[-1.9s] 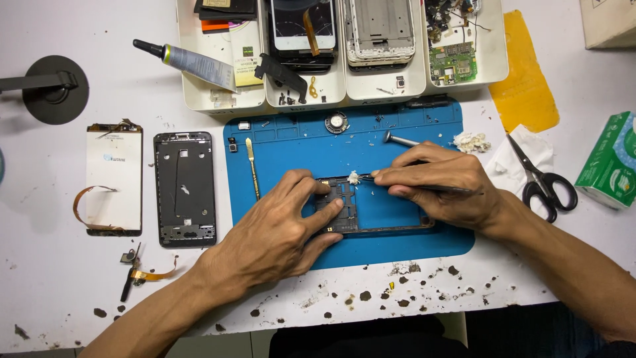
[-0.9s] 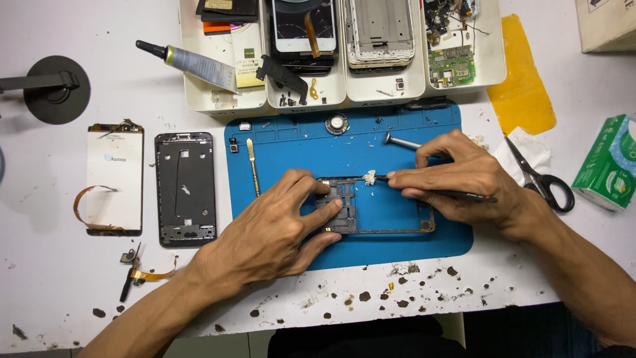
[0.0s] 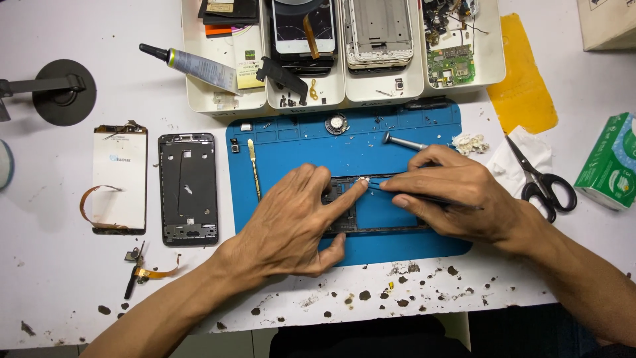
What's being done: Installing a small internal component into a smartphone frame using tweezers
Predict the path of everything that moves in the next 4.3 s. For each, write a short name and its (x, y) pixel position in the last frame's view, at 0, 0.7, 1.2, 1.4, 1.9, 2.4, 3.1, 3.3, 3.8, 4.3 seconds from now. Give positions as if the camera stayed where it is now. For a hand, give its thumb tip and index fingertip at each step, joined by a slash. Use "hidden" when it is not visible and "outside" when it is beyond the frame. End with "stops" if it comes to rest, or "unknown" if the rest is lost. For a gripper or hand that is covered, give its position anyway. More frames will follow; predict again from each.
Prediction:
black tweezers: (425, 196) (427, 200) (420, 200) (415, 195) (424, 186) (420, 189) (414, 187) (433, 181) (435, 183) (418, 190)
left hand: (343, 236)/(363, 180) (345, 232)/(354, 178) (346, 234)/(349, 183) (346, 232)/(347, 189) (347, 233)/(352, 177) (346, 234)/(351, 178) (346, 233)/(349, 179) (347, 233)/(345, 186) stops
right hand: (394, 201)/(385, 181) (392, 202)/(383, 188) (387, 200)/(377, 184) (385, 192)/(375, 178) (395, 188)/(385, 168) (390, 193)/(377, 164) (382, 189)/(372, 175) (402, 180)/(390, 170) (401, 183)/(392, 169) (390, 187)/(380, 173)

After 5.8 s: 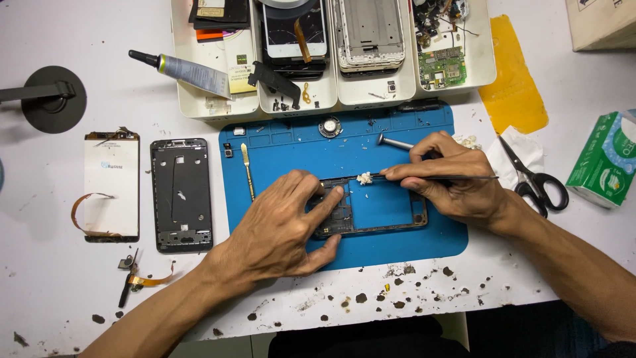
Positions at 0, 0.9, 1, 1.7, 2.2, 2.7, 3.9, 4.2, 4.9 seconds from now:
black tweezers: (434, 178) (421, 202) (417, 201) (415, 201) (420, 203) (440, 192) (406, 199) (416, 196) (425, 194)
small white tissue wad: (365, 178) (361, 178) (358, 178) (358, 178) (363, 178) (372, 183) (346, 180) (353, 180) (361, 178)
right hand: (403, 184)/(392, 168) (393, 200)/(379, 183) (393, 201)/(377, 184) (391, 198)/(377, 182) (394, 196)/(383, 181) (407, 189)/(398, 175) (379, 200)/(365, 180) (387, 198)/(374, 177) (404, 199)/(385, 179)

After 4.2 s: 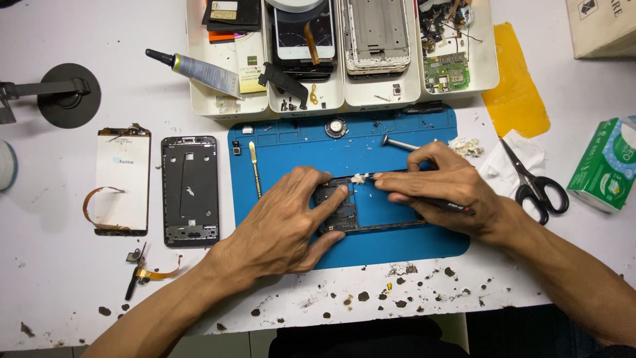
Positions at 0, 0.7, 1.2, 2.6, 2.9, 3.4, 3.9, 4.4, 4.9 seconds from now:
black tweezers: (419, 195) (429, 193) (441, 191) (429, 193) (418, 196) (402, 201) (404, 201) (396, 209) (402, 212)
small white tissue wad: (359, 179) (366, 177) (375, 179) (365, 179) (352, 186) (343, 182) (344, 182) (339, 183) (344, 184)
left hand: (342, 236)/(344, 189) (342, 235)/(344, 188) (341, 237)/(343, 188) (340, 237)/(342, 188) (342, 235)/(332, 194) (340, 236)/(330, 196) (340, 237)/(332, 195) (340, 236)/(331, 195) (341, 235)/(340, 189)
right hand: (392, 197)/(379, 176) (408, 199)/(389, 179) (416, 202)/(400, 181) (404, 197)/(389, 180) (390, 201)/(378, 181) (382, 199)/(365, 187) (385, 202)/(367, 185) (377, 206)/(359, 187) (378, 210)/(363, 190)

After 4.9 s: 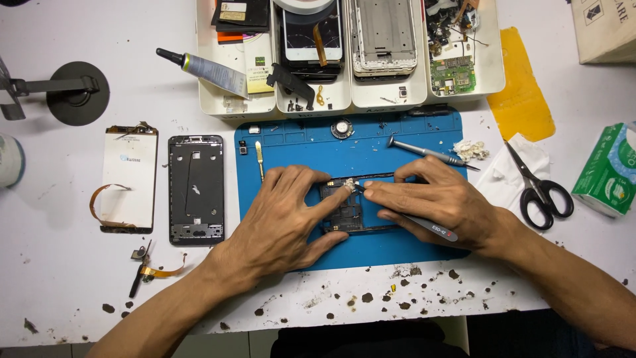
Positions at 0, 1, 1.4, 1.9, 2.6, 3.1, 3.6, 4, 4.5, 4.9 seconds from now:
right hand: (383, 212)/(368, 191) (383, 204)/(375, 181) (379, 202)/(366, 184) (375, 207)/(366, 189) (380, 205)/(369, 187) (375, 210)/(362, 191) (388, 211)/(376, 189) stops

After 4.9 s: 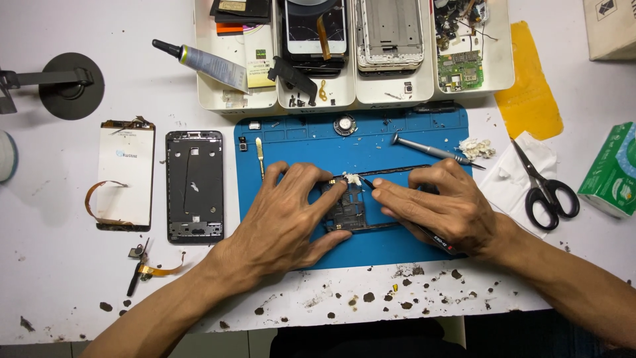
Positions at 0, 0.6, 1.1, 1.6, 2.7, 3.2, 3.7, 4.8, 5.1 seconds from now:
right hand: (386, 206)/(376, 187) (390, 205)/(381, 183) (384, 206)/(376, 189) (377, 206)/(368, 188) (379, 205)/(371, 188) (372, 208)/(363, 190) (377, 207)/(367, 187) (378, 207)/(368, 188) (386, 207)/(376, 184)

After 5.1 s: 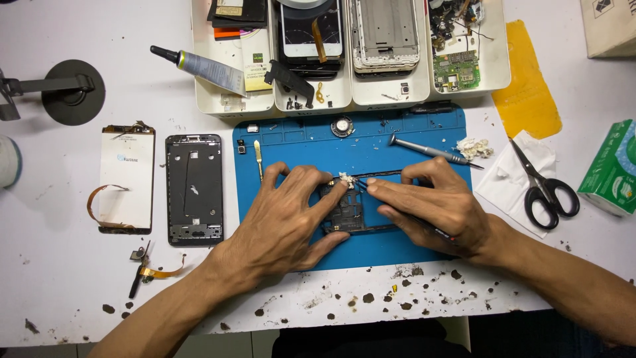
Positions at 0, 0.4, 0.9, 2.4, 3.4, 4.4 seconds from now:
black tweezers: (405, 211) (401, 211) (402, 211) (397, 209) (408, 210) (439, 198)
small white tissue wad: (346, 179) (346, 178) (347, 179) (348, 177) (355, 178) (365, 184)
right hand: (383, 208)/(373, 185) (378, 207)/(366, 186) (378, 202)/(365, 185) (378, 203)/(363, 184) (387, 200)/(373, 185) (409, 189)/(395, 181)

